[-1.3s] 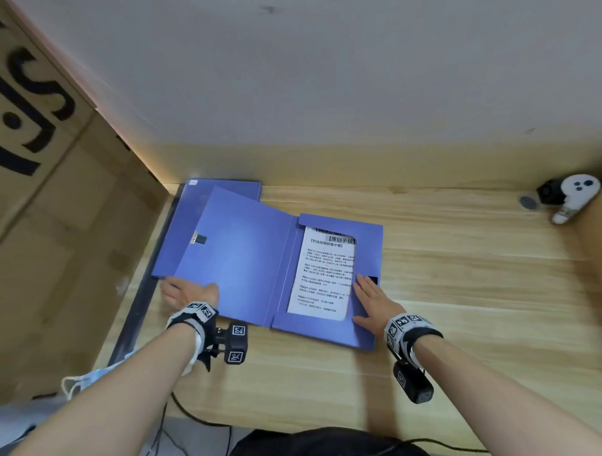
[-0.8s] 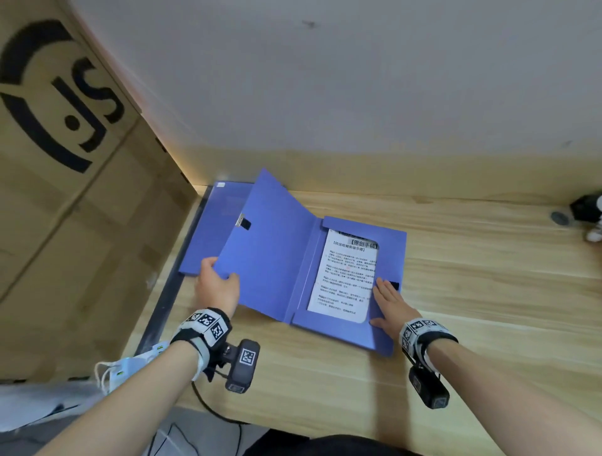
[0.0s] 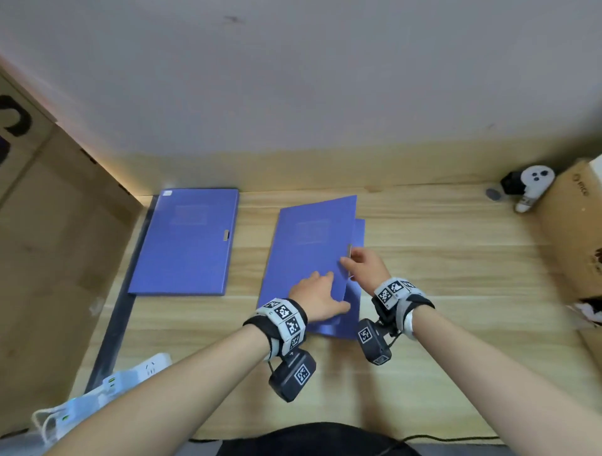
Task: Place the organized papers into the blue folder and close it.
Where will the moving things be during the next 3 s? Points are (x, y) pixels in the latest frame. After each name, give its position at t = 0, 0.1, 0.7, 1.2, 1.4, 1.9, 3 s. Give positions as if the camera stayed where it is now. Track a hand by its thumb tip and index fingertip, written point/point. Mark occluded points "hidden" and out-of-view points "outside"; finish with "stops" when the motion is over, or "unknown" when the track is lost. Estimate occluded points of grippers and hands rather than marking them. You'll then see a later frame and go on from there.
blue box folder: (312, 263) (314, 263) (321, 272) (250, 253) (208, 239) (173, 233) (171, 231)
left hand: (343, 304)/(331, 291) (343, 295)/(334, 287) (285, 291)/(277, 278) (212, 280)/(210, 264) (170, 267)/(169, 252) (145, 253)/(134, 244) (193, 227)/(185, 210)
right hand: (341, 257)/(343, 266) (348, 269)/(351, 276) (358, 288)/(365, 285) (295, 261)/(304, 257) (257, 246)/(265, 242) (214, 254)/(222, 237) (270, 235)/(276, 225)

